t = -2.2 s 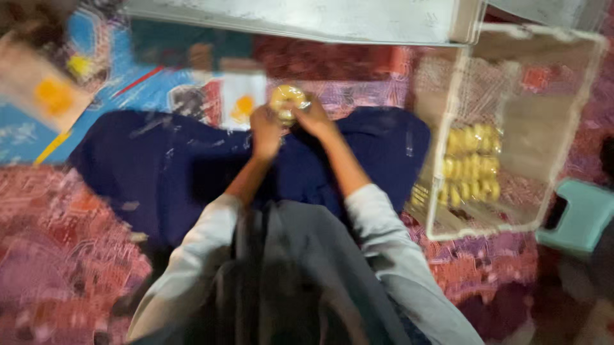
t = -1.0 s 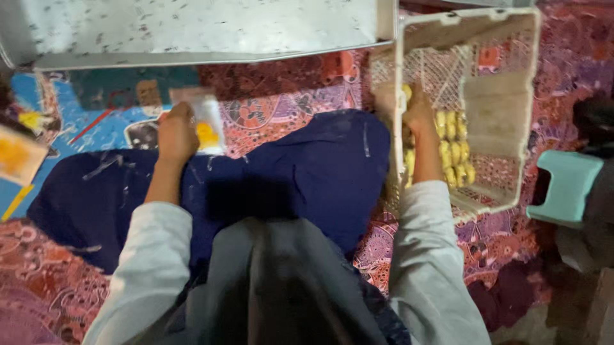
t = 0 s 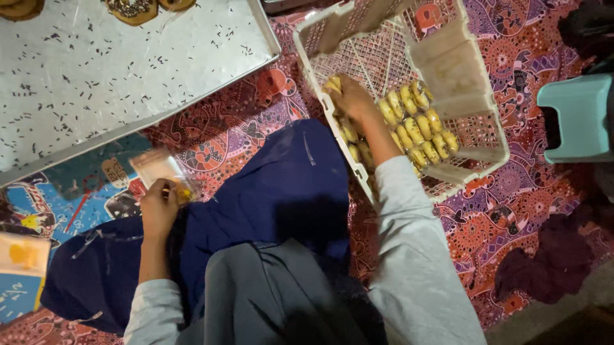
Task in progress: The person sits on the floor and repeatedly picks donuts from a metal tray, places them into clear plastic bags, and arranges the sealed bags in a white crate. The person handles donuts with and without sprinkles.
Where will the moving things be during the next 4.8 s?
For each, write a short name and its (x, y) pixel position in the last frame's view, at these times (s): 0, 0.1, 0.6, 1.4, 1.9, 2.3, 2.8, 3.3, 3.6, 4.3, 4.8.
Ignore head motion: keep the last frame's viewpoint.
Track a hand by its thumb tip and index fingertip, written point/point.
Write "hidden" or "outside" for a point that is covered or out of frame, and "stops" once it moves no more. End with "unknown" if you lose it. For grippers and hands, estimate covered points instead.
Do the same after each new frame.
bunch of bagged donuts: (336, 88) (334, 90) (341, 86) (344, 82) (344, 82) (344, 82) (333, 93) (320, 110) stops
clear plastic bag with yellow logo: (176, 187) (174, 187) (176, 186) (193, 184) (196, 179) (199, 175) (196, 185) (159, 179) (80, 189) outside outside
chocolate sprinkle donut: hidden hidden hidden hidden hidden hidden hidden hidden hidden outside (6, 187)
left hand: (172, 188)/(171, 186) (172, 190)/(171, 188) (175, 190)/(174, 188) (189, 182)/(188, 179) (192, 178)/(191, 176) (196, 176)/(194, 174) (196, 178)/(194, 175) (186, 178)/(161, 170) (94, 167)/(62, 158) outside outside
right hand: (332, 88)/(344, 72) (334, 88)/(346, 73) (348, 100)/(354, 92) (379, 119)/(378, 106) (391, 96)/(394, 73) (364, 105)/(370, 97) (332, 72)/(334, 75) (183, 161)/(177, 151) (122, 179)/(100, 165) (10, 89)/outside (30, 203)/(10, 169)

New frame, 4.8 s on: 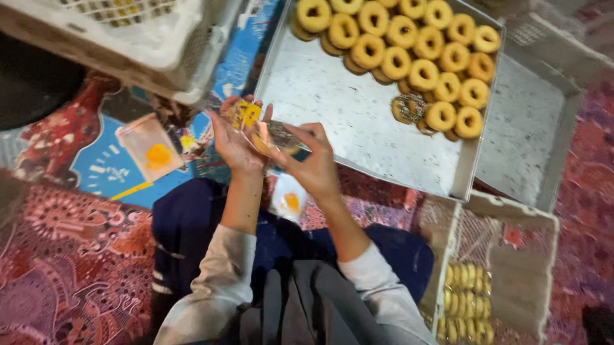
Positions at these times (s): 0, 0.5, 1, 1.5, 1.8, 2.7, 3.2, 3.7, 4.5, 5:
clear plastic bag with yellow logo: (246, 121) (250, 189) (225, 244) (236, 235) (235, 245) (244, 229) (328, 214) (340, 215) stops
chocolate sprinkle donut: (276, 139) (254, 189) (227, 248) (237, 236) (235, 246) (244, 229) (328, 214) (340, 215) stops
clear plastic bag with yellow logo: (289, 197) (289, 197) (289, 197) (289, 197) (289, 197) (289, 197) (293, 202) (312, 199) (371, 190) (380, 180)
left hand: (207, 120)/(227, 100) (265, 209)/(260, 196) (219, 229)/(223, 221) (228, 229)/(230, 218) (222, 237)/(224, 226) (232, 232)/(232, 242) (289, 195)/(294, 188) (304, 177)/(299, 158) (361, 176)/(364, 171) (366, 165)/(370, 166)
right hand: (275, 158)/(287, 131) (266, 198)/(261, 175) (235, 238)/(227, 230) (255, 224)/(252, 209) (267, 220)/(261, 207) (262, 227)/(266, 231) (333, 195)/(340, 189) (324, 195)/(328, 180) (385, 186)/(383, 180) (392, 186)/(392, 180)

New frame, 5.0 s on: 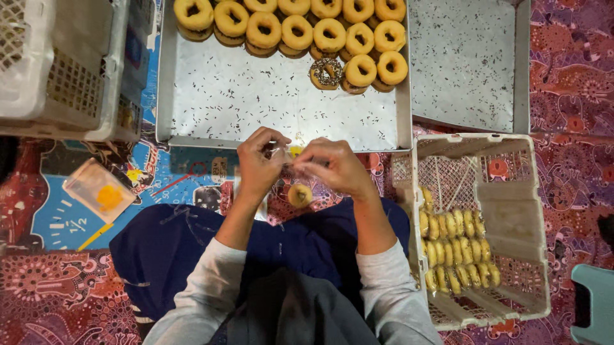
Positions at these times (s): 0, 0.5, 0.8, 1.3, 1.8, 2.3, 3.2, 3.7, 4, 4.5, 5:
clear plastic bag with yellow logo: (295, 153) (290, 121) (245, 124) (223, 126) (205, 176) (171, 274) (205, 271) (173, 252) (171, 254) (297, 195) hidden
chocolate sprinkle donut: (326, 74) (326, 74) (330, 77) (256, 138) (213, 178) (175, 277) (208, 274) (176, 255) (171, 255) (298, 195) hidden
golden donut with sprinkles on one side: (361, 70) (361, 70) (366, 72) (299, 90) stops
left hand: (280, 142)/(283, 142) (284, 137)/(265, 115) (229, 109)/(233, 111) (187, 118)/(205, 103) (240, 209)/(217, 183) (158, 262)/(167, 256) (162, 271)/(178, 260) (153, 254)/(159, 250) (148, 277)/(149, 276) (237, 184)/(224, 183) (238, 188)/(238, 184)
right hand: (304, 155)/(302, 149) (295, 154)/(293, 135) (318, 94)/(341, 80) (258, 154)/(258, 123) (232, 189)/(222, 159) (169, 270)/(176, 266) (208, 247)/(203, 250) (167, 229)/(169, 236) (184, 246)/(192, 246) (304, 184)/(302, 184) (259, 187)/(251, 175)

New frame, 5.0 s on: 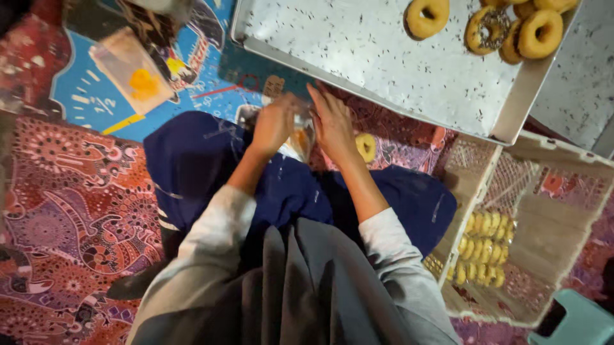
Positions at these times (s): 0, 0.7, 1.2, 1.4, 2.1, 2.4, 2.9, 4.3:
clear plastic bag with yellow logo: (299, 129) (301, 94) (255, 90) (249, 79) (251, 104) (248, 103) (227, 146) (220, 201)
golden donut with sprinkles on one side: (427, 15) (427, 15) (413, 7) (370, 46) (267, 133) (258, 116) (222, 158) (217, 207)
left hand: (288, 109)/(289, 106) (296, 113)/(280, 88) (223, 68)/(245, 70) (218, 68)/(241, 60) (210, 84)/(240, 61) (290, 138)/(251, 103) (271, 188)/(261, 169) (182, 178)/(198, 168)
right hand: (318, 118)/(314, 101) (303, 124)/(304, 98) (389, 7)/outside (361, 65)/(382, 24) (271, 146)/(295, 110) (275, 130)/(294, 96) (265, 153)/(261, 123) (234, 171)/(226, 165)

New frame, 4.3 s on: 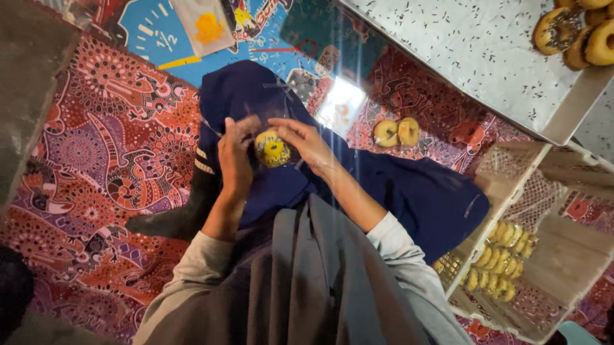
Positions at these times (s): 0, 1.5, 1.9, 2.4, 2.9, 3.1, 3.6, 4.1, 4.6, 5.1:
clear plastic bag with yellow logo: (409, 132) (393, 124) (462, 137) (516, 189) (558, 187) (558, 187) (558, 187) (558, 187) hidden hidden
chocolate sprinkle donut: (409, 132) (393, 124) (462, 137) (516, 189) (558, 187) (558, 187) (558, 187) (558, 187) hidden hidden
clear plastic bag with yellow logo: (386, 133) (388, 124) (455, 137) (522, 191) (568, 190) (568, 190) (568, 190) (568, 190) hidden hidden
chocolate sprinkle donut: (386, 133) (388, 124) (455, 137) (522, 191) (568, 190) (568, 190) (568, 190) (568, 190) hidden hidden
clear plastic bag with yellow logo: (272, 146) (393, 124) (466, 137) (530, 193) (576, 192) (576, 192) (576, 192) (576, 192) hidden hidden
golden donut with sprinkles on one side: (272, 149) (393, 124) (467, 137) (531, 193) (576, 192) (576, 192) (576, 192) (576, 192) hidden hidden
clear plastic bag with yellow logo: (340, 105) (340, 105) (340, 105) (336, 92) (456, 130) (461, 104) (476, 77) (507, 44) (461, 12) (450, 27)
chocolate sprinkle donut: (558, 31) (558, 31) (558, 31) (558, 31) (558, 31) (558, 31) (558, 31) (558, 31) (540, 20) (475, 48)
clear plastic bag with yellow logo: hidden hidden hidden hidden hidden hidden (383, 83) (359, 57) (333, 29) (333, 29)
left hand: (235, 118)/(249, 113) (364, 110)/(368, 110) (379, 115)/(379, 101) (327, 80)/(330, 75) (429, 126)/(447, 110) (426, 95)/(442, 68) (403, 121)/(411, 115) (449, 55)/(457, 34) outside (399, 1)/outside
right hand: (280, 125)/(271, 119) (388, 124)/(396, 107) (448, 141)/(449, 123) (497, 190)/(524, 191) (433, 118)/(438, 105) (447, 111)/(459, 95) (450, 98)/(479, 72) (447, 78)/(462, 51) (508, 35)/(546, 29) (444, 73)/(477, 45)

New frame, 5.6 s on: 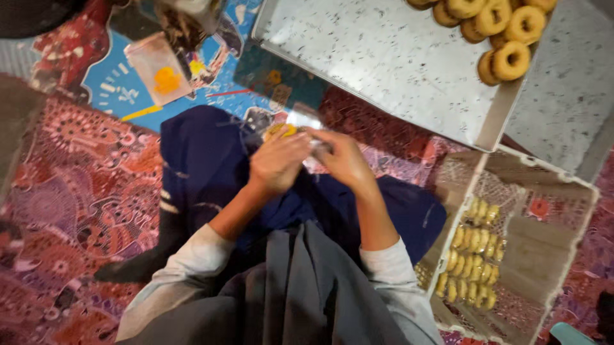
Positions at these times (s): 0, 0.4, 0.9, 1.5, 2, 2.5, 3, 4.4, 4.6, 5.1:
clear plastic bag with yellow logo: (284, 136) (224, 176) (213, 165) (229, 147) (296, 144) (332, 155) stops
chocolate sprinkle donut: (286, 138) (221, 181) (210, 166) (228, 146) (296, 144) (332, 155) stops
clear plastic bag with yellow logo: hidden (313, 132) (313, 132) (313, 132) (313, 132) (303, 141) (311, 127) (372, 129) (372, 122) (411, 76)
left hand: (303, 152)/(309, 145) (217, 156)/(228, 152) (205, 156)/(210, 146) (212, 156)/(217, 157) (281, 133)/(277, 129) (295, 113)/(292, 109) (307, 123)/(306, 120) (382, 123)/(382, 119) (389, 109)/(386, 106) (419, 88)/(414, 53)
right hand: (311, 151)/(307, 133) (231, 166)/(237, 166) (264, 138)/(264, 126) (255, 144)/(254, 145) (306, 136)/(306, 132) (317, 119)/(322, 116) (322, 123)/(324, 112) (398, 134)/(404, 119) (404, 135)/(405, 124) (414, 112)/(422, 89)

